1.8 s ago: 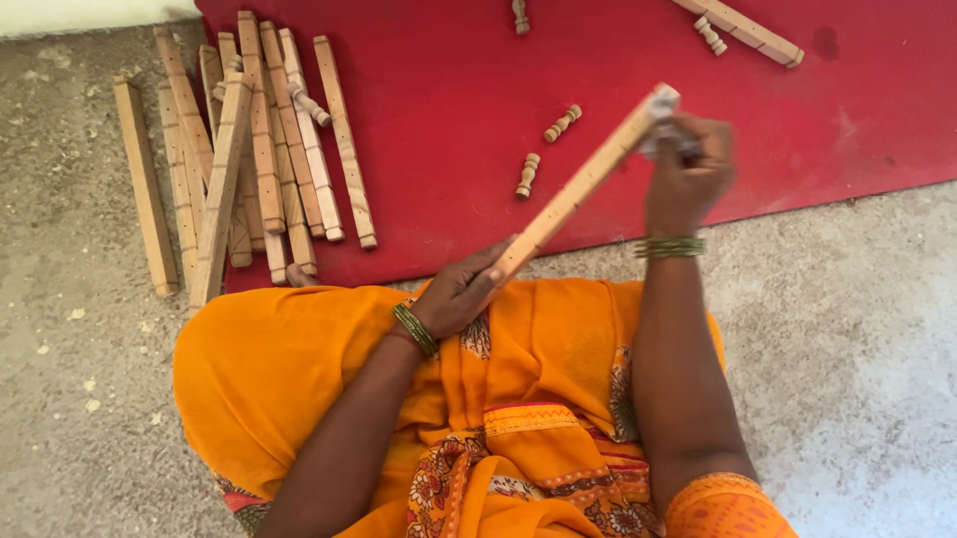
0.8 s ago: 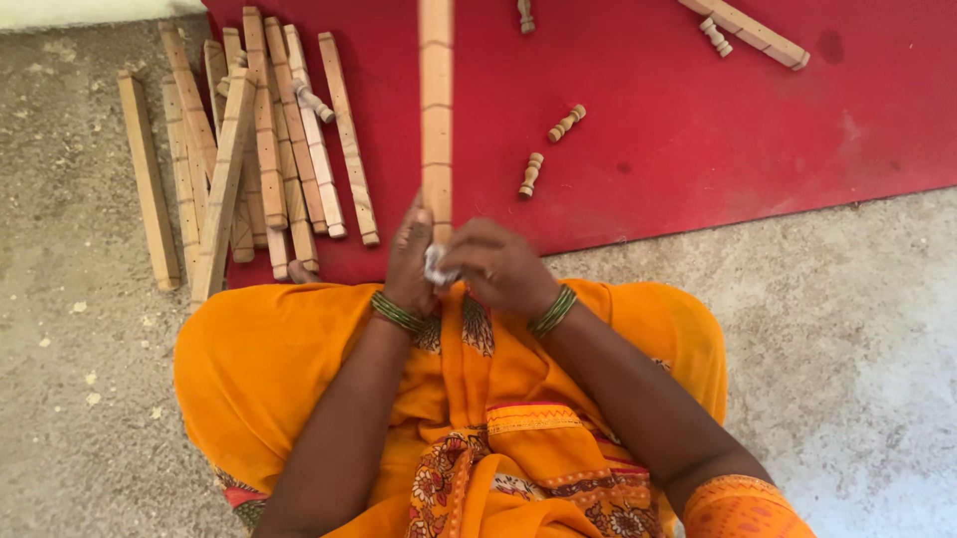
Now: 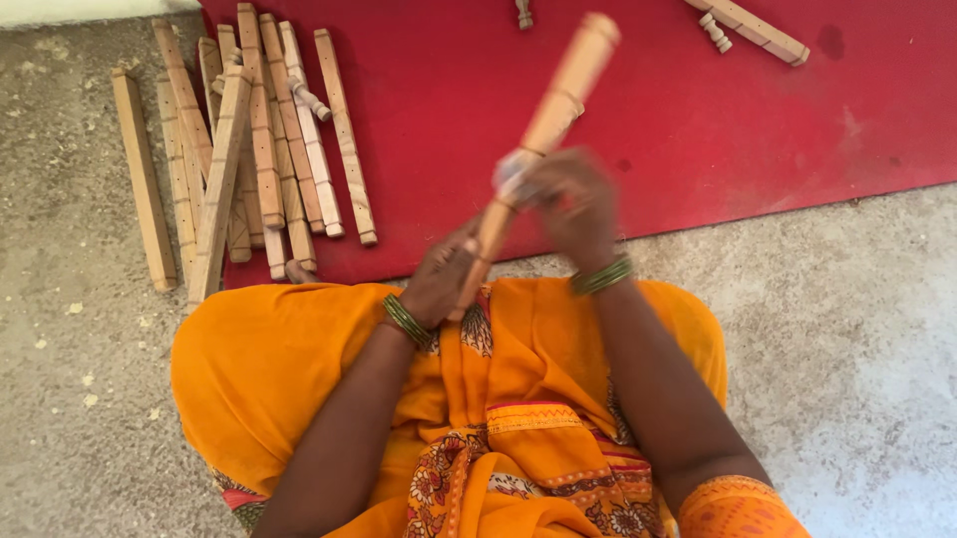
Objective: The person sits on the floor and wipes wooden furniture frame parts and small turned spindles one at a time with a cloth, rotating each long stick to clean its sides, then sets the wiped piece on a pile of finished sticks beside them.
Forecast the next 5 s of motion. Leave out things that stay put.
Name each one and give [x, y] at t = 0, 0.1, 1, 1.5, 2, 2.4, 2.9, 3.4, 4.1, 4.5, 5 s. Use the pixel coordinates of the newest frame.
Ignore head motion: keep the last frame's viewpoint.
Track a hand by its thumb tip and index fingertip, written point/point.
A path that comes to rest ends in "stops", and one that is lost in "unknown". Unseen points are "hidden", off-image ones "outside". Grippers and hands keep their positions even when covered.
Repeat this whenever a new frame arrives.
long grooved wooden stick: [526, 167] [503, 149] [476, 138] [582, 203] [447, 134] [407, 134] [484, 148] [571, 204] [400, 137] [461, 137] [582, 204]
small white cloth: [516, 176] [473, 206] [459, 228] [708, 117] [443, 262] [440, 263] [482, 208] [676, 123] [458, 249] [451, 249] [704, 121]
left hand: [470, 238]/[492, 217] [450, 225]/[480, 219] [445, 221]/[468, 233] [503, 271]/[520, 250] [426, 217]/[451, 206] [412, 206]/[427, 201] [457, 230]/[476, 209] [502, 267]/[520, 235] [404, 206]/[424, 208] [434, 217]/[460, 212] [504, 274]/[522, 244]
right hand: [528, 190]/[528, 183] [484, 228]/[477, 218] [477, 234]/[462, 231] [703, 105]/[702, 106] [458, 266]/[442, 267] [460, 275]/[442, 272] [498, 216]/[487, 212] [679, 120]/[680, 115] [469, 258]/[455, 251] [467, 256]/[452, 248] [695, 111]/[696, 112]

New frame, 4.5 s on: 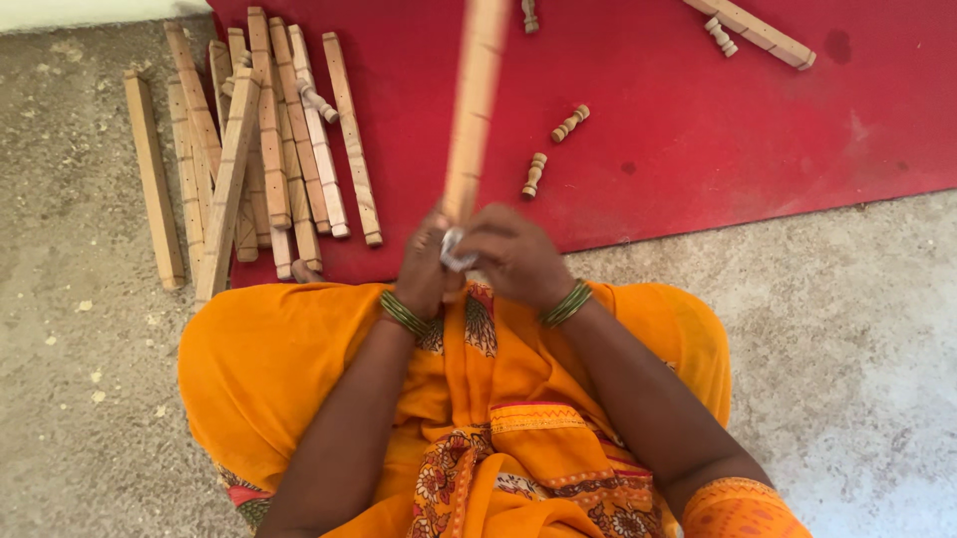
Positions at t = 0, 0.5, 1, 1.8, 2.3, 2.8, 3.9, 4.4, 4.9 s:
long grooved wooden stick: [468, 138] [590, 205] [449, 138] [460, 140] [579, 211] [437, 138] [559, 187] [524, 163] [403, 162]
small white cloth: [458, 250] [715, 122] [435, 282] [456, 253] [691, 120] [432, 283] [614, 141] [529, 182] [606, 153]
left hand: [441, 218]/[467, 213] [510, 275]/[529, 246] [428, 215]/[445, 187] [436, 219]/[463, 221] [507, 275]/[525, 247] [417, 210]/[444, 199] [498, 259]/[514, 232] [472, 239]/[492, 233] [439, 197]/[415, 161]
right hand: [474, 257]/[459, 249] [706, 113]/[707, 114] [457, 282]/[438, 283] [467, 256]/[459, 252] [689, 116]/[689, 109] [452, 287]/[441, 292] [609, 141]/[616, 132] [538, 193]/[532, 193] [605, 149]/[612, 129]

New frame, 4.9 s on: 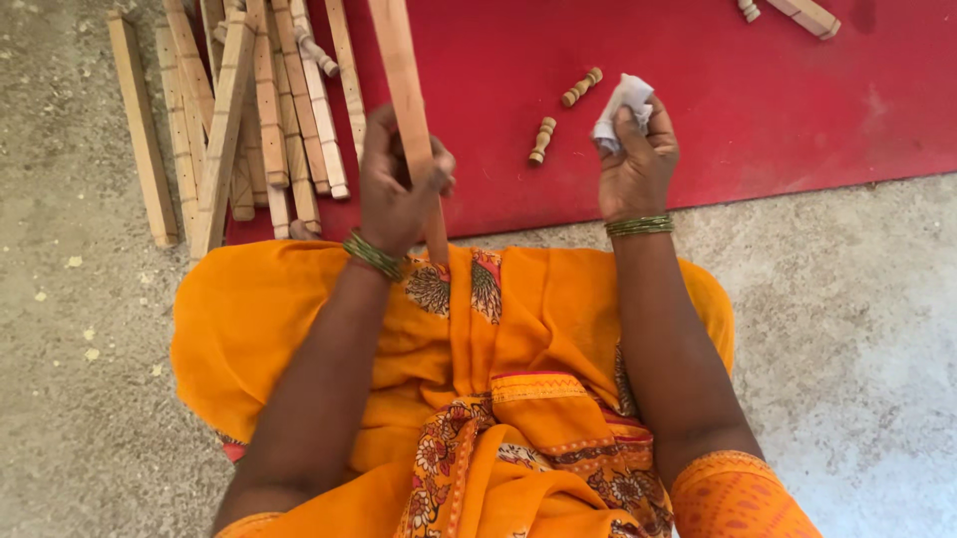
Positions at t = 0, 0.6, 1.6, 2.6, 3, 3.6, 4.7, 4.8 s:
long grooved wooden stick: [410, 112] [396, 62] [414, 78] [415, 82] [311, 39] [362, 30] [396, 53] [401, 54]
small white cloth: [624, 112] [572, 32] [492, 119] [542, 90] [509, 112] [466, 140] [502, 128] [518, 122]
left hand: [447, 152]/[422, 112] [451, 66]/[443, 46] [461, 104]/[469, 96] [449, 102]/[450, 86] outside [416, 58]/[390, 21] [455, 96]/[404, 48] [458, 103]/[448, 77]
right hand: [623, 108]/[631, 86] [568, 33]/outside [490, 124]/[481, 112] [537, 85]/[534, 76] [508, 108]/[506, 95] [467, 143]/[468, 134] [498, 134]/[497, 117] [510, 120]/[512, 109]

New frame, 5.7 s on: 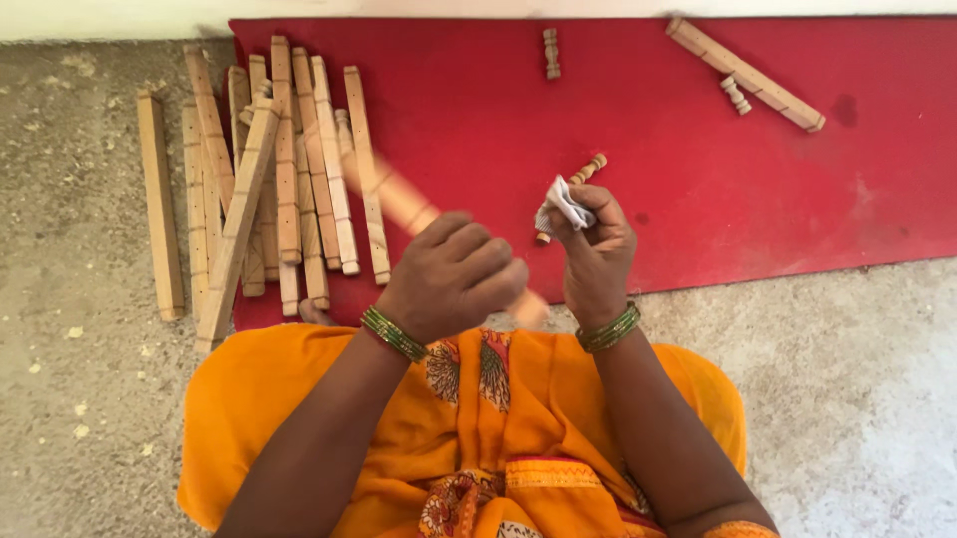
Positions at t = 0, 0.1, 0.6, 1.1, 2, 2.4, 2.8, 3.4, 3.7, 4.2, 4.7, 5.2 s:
long grooved wooden stick: [441, 236] [379, 243] [395, 254] [389, 256] [392, 254] [391, 257] [390, 258] [326, 215] [362, 211] [424, 162] [444, 197] [425, 187]
small white cloth: [564, 206] [567, 210] [512, 229] [519, 224] [521, 224] [524, 224] [520, 227] [542, 224] [514, 243] [525, 247] [505, 274] [485, 272]
left hand: [518, 266]/[520, 259] [496, 253]/[500, 237] [503, 234]/[491, 200] [507, 232]/[496, 206] [508, 227]/[494, 203] [507, 229]/[494, 202] [505, 230]/[493, 204] [238, 166]/[263, 135] [208, 167]/[235, 148] [474, 203]/[469, 199] [461, 210]/[471, 220] [459, 205]/[464, 219]
right hand: [555, 209]/[567, 190] [558, 212]/[566, 194] [529, 230]/[512, 212] [532, 230]/[516, 205] [536, 230]/[518, 206] [539, 232]/[521, 204] [538, 237]/[520, 206] [542, 230]/[537, 207] [531, 231]/[508, 228] [542, 227]/[522, 219] [508, 257]/[493, 246] [484, 283]/[481, 272]

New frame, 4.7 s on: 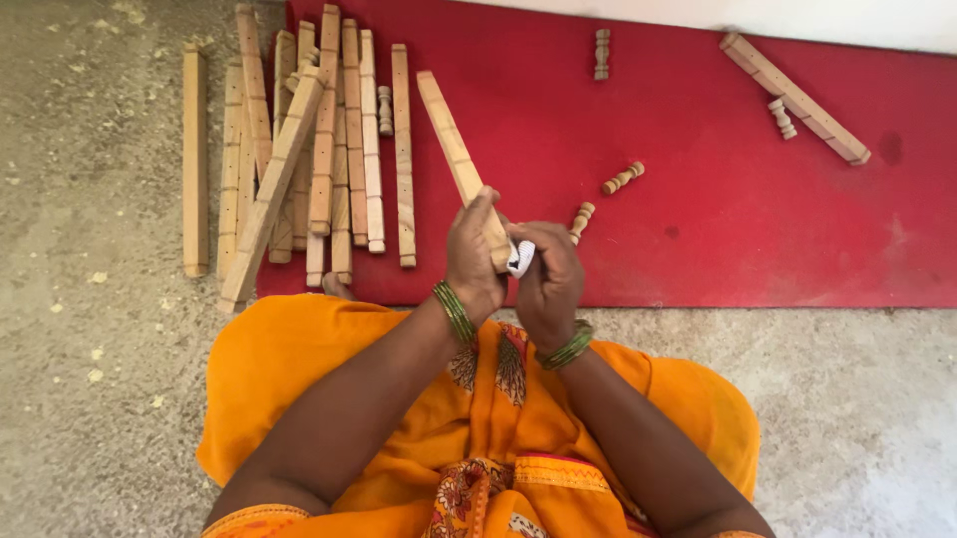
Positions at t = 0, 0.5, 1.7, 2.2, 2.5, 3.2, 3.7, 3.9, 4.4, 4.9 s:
long grooved wooden stick: [465, 172] [447, 160] [555, 150] [618, 226] [607, 223] [610, 221] [604, 221] [567, 183] [495, 150] [526, 153]
small white cloth: [520, 259] [500, 254] [494, 299] [682, 214] [656, 219] [649, 219] [641, 217] [552, 247] [493, 295] [485, 291]
left hand: [481, 188]/[490, 200] [480, 182]/[483, 198] [490, 243]/[513, 227] [536, 280]/[545, 263] [527, 302]/[536, 250] [517, 297]/[522, 257] [525, 275]/[527, 308] [495, 246]/[511, 283] [478, 232]/[506, 215] [478, 233]/[505, 215]
right hand: [525, 241]/[512, 228] [497, 266]/[495, 253] [502, 300]/[503, 296] [678, 195]/[678, 198] [653, 204]/[651, 204] [636, 204]/[644, 209] [632, 199]/[640, 203] [531, 245]/[533, 245] [484, 307]/[484, 301] [492, 295]/[490, 291]

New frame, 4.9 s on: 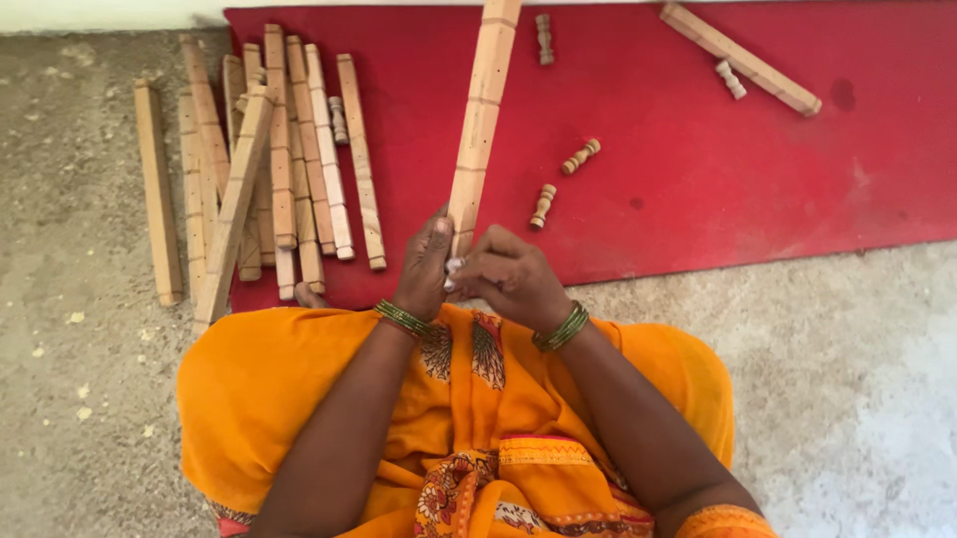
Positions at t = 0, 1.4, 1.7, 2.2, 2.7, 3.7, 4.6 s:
long grooved wooden stick: [477, 138] [452, 151] [500, 153] [595, 221] [444, 153] [575, 203] [550, 184]
small white cloth: [453, 275] [452, 278] [481, 241] [729, 159] [448, 275] [650, 164] [584, 186]
left hand: [440, 220]/[468, 201] [430, 214]/[455, 206] [454, 227]/[477, 208] [506, 275]/[525, 254] [441, 222]/[443, 191] [503, 268]/[519, 238] [495, 257]/[508, 229]
right hand: [461, 278]/[457, 275] [447, 292]/[446, 282] [479, 245]/[478, 237] [732, 144]/[735, 153] [443, 287]/[442, 276] [655, 149]/[660, 155] [578, 177]/[584, 175]

